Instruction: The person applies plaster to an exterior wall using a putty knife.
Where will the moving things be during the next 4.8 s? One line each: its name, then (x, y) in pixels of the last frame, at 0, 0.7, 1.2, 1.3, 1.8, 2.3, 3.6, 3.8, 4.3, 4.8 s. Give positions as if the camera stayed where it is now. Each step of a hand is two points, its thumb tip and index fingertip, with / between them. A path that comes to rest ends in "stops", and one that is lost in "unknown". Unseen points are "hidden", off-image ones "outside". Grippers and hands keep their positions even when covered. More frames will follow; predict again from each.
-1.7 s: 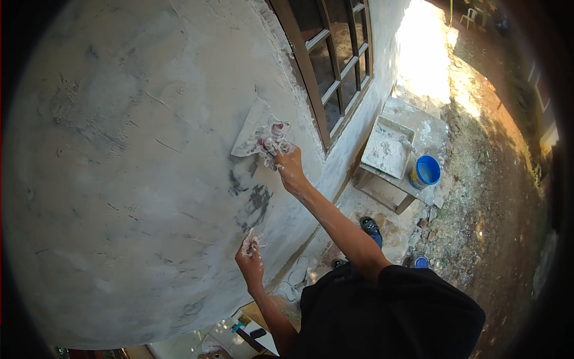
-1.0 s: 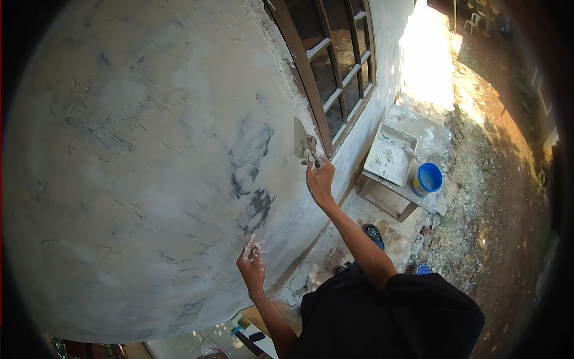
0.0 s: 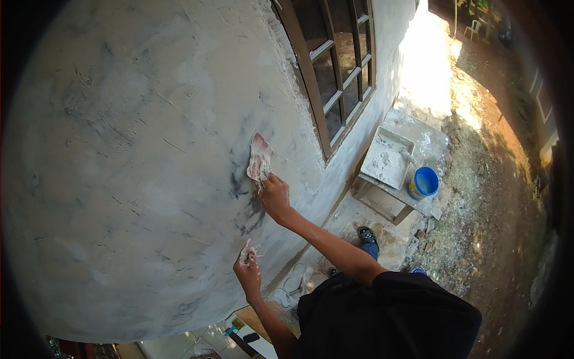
plaster-covered red putty knife: (259, 161) (254, 185) (259, 148) (256, 160) (268, 186) (246, 198) (263, 200) (293, 124) (251, 205) (247, 185)
right hand: (262, 188)/(265, 186) (268, 205)/(270, 203) (262, 176)/(265, 175) (258, 189)/(260, 186) (279, 203)/(281, 200) (258, 216)/(260, 213) (276, 211)/(276, 207) (291, 146)/(292, 143) (265, 220)/(265, 216) (252, 208)/(253, 204)

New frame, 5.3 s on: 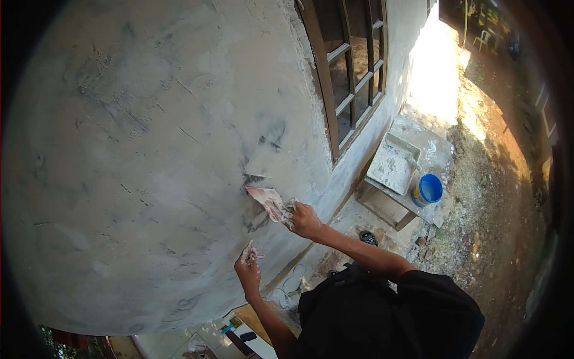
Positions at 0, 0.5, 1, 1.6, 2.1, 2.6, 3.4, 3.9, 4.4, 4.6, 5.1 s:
plaster-covered red putty knife: (270, 204) (258, 206) (255, 200) (259, 191) (262, 171) (289, 138) (262, 176) (260, 161) (278, 157) (254, 201) (261, 180)
left hand: (255, 254)/(252, 242) (254, 257)/(252, 245) (253, 260)/(251, 249) (253, 260)/(250, 248) (237, 250)/(231, 237) (240, 250)/(235, 237) (242, 248)/(237, 235) (243, 245)/(239, 233) (241, 248)/(237, 235) stops
right hand: (287, 214)/(287, 210) (267, 224)/(266, 219) (260, 223)/(262, 219) (263, 214)/(261, 205) (264, 199)/(264, 193) (286, 166)/(287, 162) (269, 198)/(267, 189) (261, 187)/(262, 181) (277, 183)/(277, 174) (263, 219)/(261, 210) (258, 203)/(258, 195)

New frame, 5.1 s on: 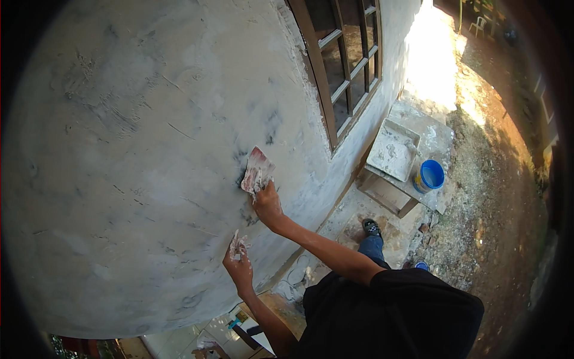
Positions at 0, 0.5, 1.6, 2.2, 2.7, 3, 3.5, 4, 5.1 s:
plaster-covered red putty knife: (257, 172) (246, 198) (273, 168) (269, 159) (271, 155) (264, 192) (247, 204) (240, 200) (240, 188)
left hand: (242, 245)/(237, 233) (242, 251)/(235, 239) (241, 256)/(234, 244) (234, 238)/(227, 226) (240, 215)/(232, 194) (241, 218)/(231, 191) (230, 220)/(220, 193) (224, 217)/(214, 191) (222, 204)/(212, 178)
right hand: (256, 197)/(256, 188) (252, 222)/(252, 216) (274, 191)/(273, 183) (269, 187)/(269, 179) (271, 184)/(270, 174) (272, 210)/(267, 198) (257, 221)/(255, 214) (245, 220)/(245, 213) (250, 210)/(250, 204)

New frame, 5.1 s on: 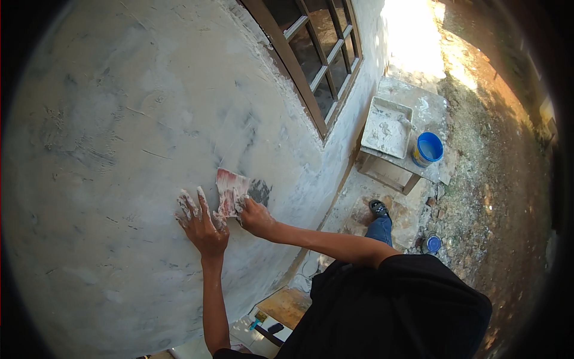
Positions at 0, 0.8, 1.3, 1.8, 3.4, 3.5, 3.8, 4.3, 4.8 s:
plaster-covered red putty knife: (232, 194) (268, 183) (243, 202) (235, 205) (248, 157) (243, 164) (252, 194) (232, 187) (227, 166)
left hand: (214, 214)/(199, 191) (161, 217)/(140, 197) (147, 222)/(122, 209) (175, 209)/(157, 188) (185, 220)/(174, 199) (186, 219)/(174, 199) (183, 221)/(172, 201) (184, 219)/(174, 197) (188, 218)/(178, 196)
right hand: (245, 214)/(244, 208) (271, 202)/(266, 190) (256, 217)/(252, 207) (253, 218)/(246, 209) (252, 182)/(251, 173) (246, 187)/(245, 179) (256, 208)/(252, 199) (242, 209)/(239, 200) (235, 192)/(235, 186)

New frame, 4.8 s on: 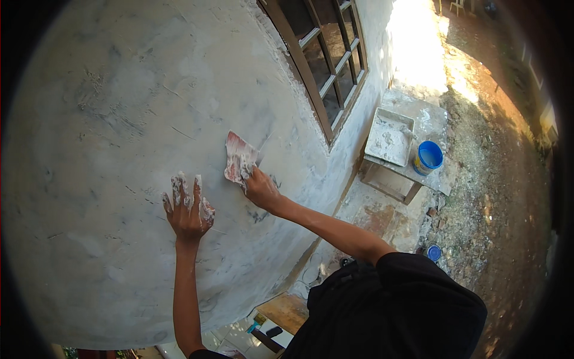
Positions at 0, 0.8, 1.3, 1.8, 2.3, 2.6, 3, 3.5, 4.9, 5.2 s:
plaster-covered red putty knife: (240, 160) (243, 160) (242, 181) (256, 177) (271, 180) (273, 201) (263, 139) (286, 146) (282, 180) (288, 200)
right hand: (246, 184)/(247, 179) (253, 179)/(247, 166) (251, 202)/(247, 191) (260, 199)/(255, 188) (272, 200)/(269, 190) (275, 214)/(271, 203) (264, 157)/(262, 147) (281, 169)/(279, 155) (282, 199)/(281, 189) (290, 212)/(287, 204)

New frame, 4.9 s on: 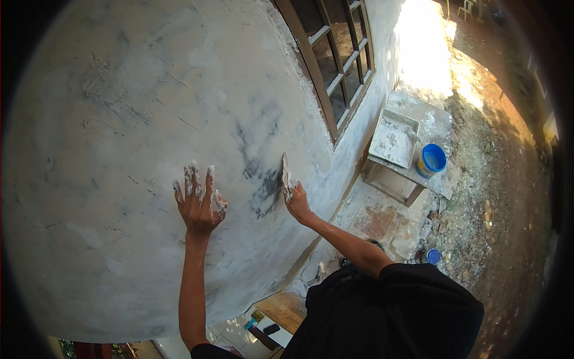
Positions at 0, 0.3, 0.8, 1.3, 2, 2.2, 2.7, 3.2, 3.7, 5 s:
plaster-covered red putty knife: (287, 177) (292, 197) (279, 187) (285, 165) (285, 166) (284, 165) (284, 163) (289, 147) (288, 167) (304, 151)
left hand: (215, 193)/(208, 168) (215, 192)/(209, 167) (219, 192)/(212, 167) (223, 187)/(218, 163) (224, 185)/(217, 161) (222, 185)/(216, 161) (226, 183)/(219, 158) (221, 187)/(213, 163) (226, 181)/(220, 156) (226, 180)/(218, 154)
right hand: (286, 196)/(286, 185) (294, 209)/(291, 201) (289, 201)/(283, 192) (288, 183)/(285, 174) (289, 184)/(287, 175) (288, 186)/(287, 178) (287, 185)/(286, 178) (289, 168)/(291, 167) (291, 184)/(293, 183) (306, 166)/(304, 158)

